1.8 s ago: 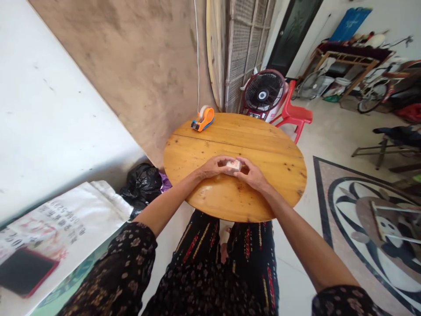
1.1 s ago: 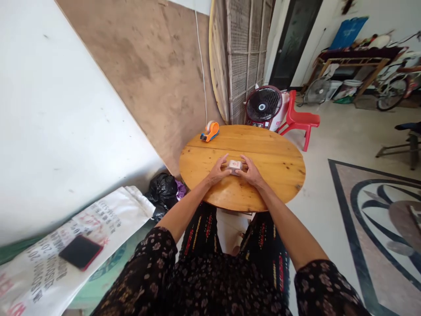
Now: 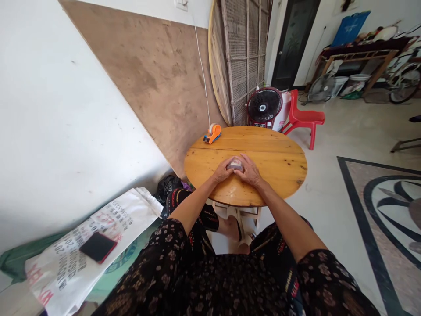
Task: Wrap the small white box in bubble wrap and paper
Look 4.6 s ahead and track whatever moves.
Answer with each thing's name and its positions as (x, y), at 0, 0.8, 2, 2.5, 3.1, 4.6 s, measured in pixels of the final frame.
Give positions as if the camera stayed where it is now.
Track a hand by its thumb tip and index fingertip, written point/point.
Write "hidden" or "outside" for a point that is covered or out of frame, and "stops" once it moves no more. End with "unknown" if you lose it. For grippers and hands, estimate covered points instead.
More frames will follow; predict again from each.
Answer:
small white box with red logo: (235, 164) (234, 165) (245, 155) (243, 159) stops
pinkish bubble wrap sheet: (234, 166) (233, 166) (244, 157) (243, 160) stops
right hand: (236, 169)/(236, 156) (237, 168)/(235, 162) (247, 161)/(250, 147) (245, 163)/(243, 154) (243, 164)/(240, 156) (241, 165)/(245, 151)

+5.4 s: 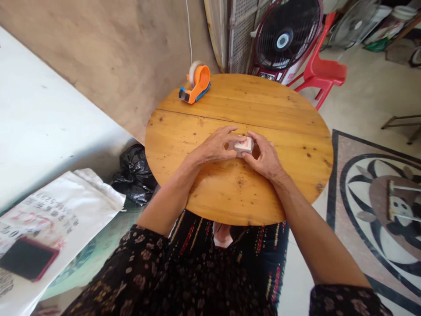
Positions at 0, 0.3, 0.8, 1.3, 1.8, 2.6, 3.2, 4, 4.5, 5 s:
left hand: (235, 155)/(245, 141) (234, 154)/(244, 133) (227, 143)/(233, 143) (229, 144)/(231, 144) (226, 156)/(230, 153) (224, 151)/(230, 143) (223, 150)/(231, 149) (223, 138)/(233, 133) (228, 141)/(240, 145) (225, 140)/(241, 139)
right hand: (242, 154)/(246, 132) (243, 154)/(247, 132) (244, 154)/(248, 134) (244, 155)/(249, 131) (248, 157)/(250, 136) (244, 157)/(247, 137) (240, 157)/(243, 147) (241, 157)/(243, 141) stops

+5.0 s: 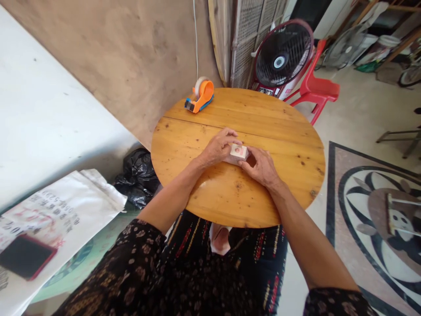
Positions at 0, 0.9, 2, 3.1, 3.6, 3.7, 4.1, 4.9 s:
left hand: (226, 146)/(241, 145) (229, 148)/(240, 150) (224, 151)/(230, 152) (225, 143)/(228, 146) (228, 144)/(227, 150) stops
right hand: (240, 161)/(243, 149) (240, 161)/(243, 150) (245, 161)/(246, 148) (256, 150)/(254, 151) (248, 145)/(246, 144) (246, 144)/(244, 143) (245, 146)/(246, 144) (242, 146)/(241, 149)

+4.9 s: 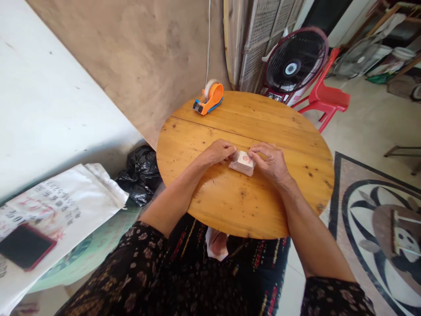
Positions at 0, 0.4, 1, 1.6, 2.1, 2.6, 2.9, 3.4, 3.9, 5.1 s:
small white box with red logo: (245, 162) (246, 163) (250, 163) (245, 171) (245, 173) (245, 168) stops
pinkish bubble wrap sheet: (243, 164) (245, 165) (251, 161) (249, 164) (248, 164) (244, 167) (244, 166) (245, 167) (247, 158) (248, 153)
left hand: (235, 150)/(235, 158) (247, 162)/(245, 153) (251, 172)/(255, 142) (253, 156)/(252, 158) (246, 155)/(246, 159) (240, 148)/(237, 153) (239, 147)/(235, 152) (246, 157)/(242, 156) (238, 147)/(234, 150) (221, 147)/(217, 150)
right hand: (249, 153)/(248, 156) (252, 150)/(252, 154) (264, 143)/(263, 147) (272, 139)/(269, 144) (272, 137)/(269, 144) (272, 140)/(270, 144) (254, 156)/(259, 162) (245, 164)/(250, 160) (262, 153)/(265, 157) (270, 148)/(274, 155)

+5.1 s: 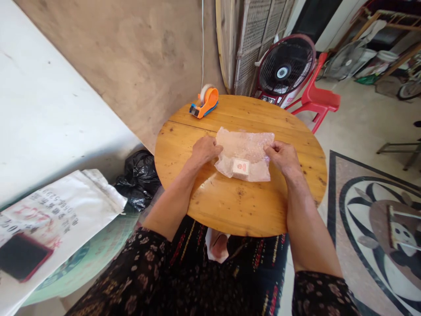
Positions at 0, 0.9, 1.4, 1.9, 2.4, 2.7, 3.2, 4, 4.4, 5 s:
pinkish bubble wrap sheet: (244, 154) (245, 160) (244, 159) (246, 157) (244, 162) (240, 161) (244, 159) (243, 166) stops
left hand: (217, 148)/(214, 152) (224, 146)/(220, 152) (227, 153)/(232, 154) (232, 152)/(238, 150) (243, 151)/(248, 147) (243, 148)/(250, 147) (241, 145)/(247, 147) (241, 146)/(241, 155) (235, 162)/(243, 149) (236, 172)/(248, 148)
right hand: (265, 148)/(269, 154) (267, 147)/(269, 149) (267, 146)/(269, 145) (266, 142)/(271, 152) (265, 149)/(261, 153) (265, 171)/(250, 167) (256, 159)/(248, 151) (257, 178)/(257, 184) (254, 172)/(260, 177) (245, 178)/(237, 163)

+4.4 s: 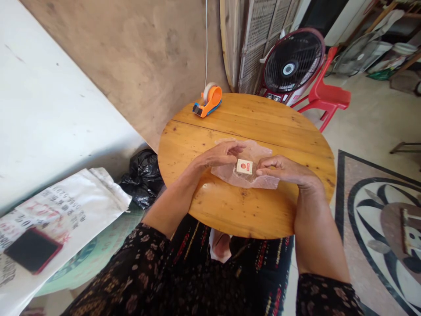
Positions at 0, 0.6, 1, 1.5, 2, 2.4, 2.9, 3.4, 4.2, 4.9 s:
left hand: (239, 162)/(247, 148) (239, 173)/(252, 147) (239, 174)/(253, 149) (244, 171)/(251, 149) (244, 173)/(250, 149) (245, 172)/(251, 160) (247, 173)/(255, 162) (245, 172)/(254, 162) (242, 170)/(250, 154) (243, 169)/(251, 158)
right hand: (258, 173)/(265, 178) (249, 179)/(241, 163) (246, 177)/(240, 166) (244, 173)/(239, 162) (247, 172)/(242, 161) (248, 172)/(243, 162) (248, 173)/(245, 163) (247, 171)/(245, 162) (247, 170)/(245, 161) (247, 168)/(248, 160)

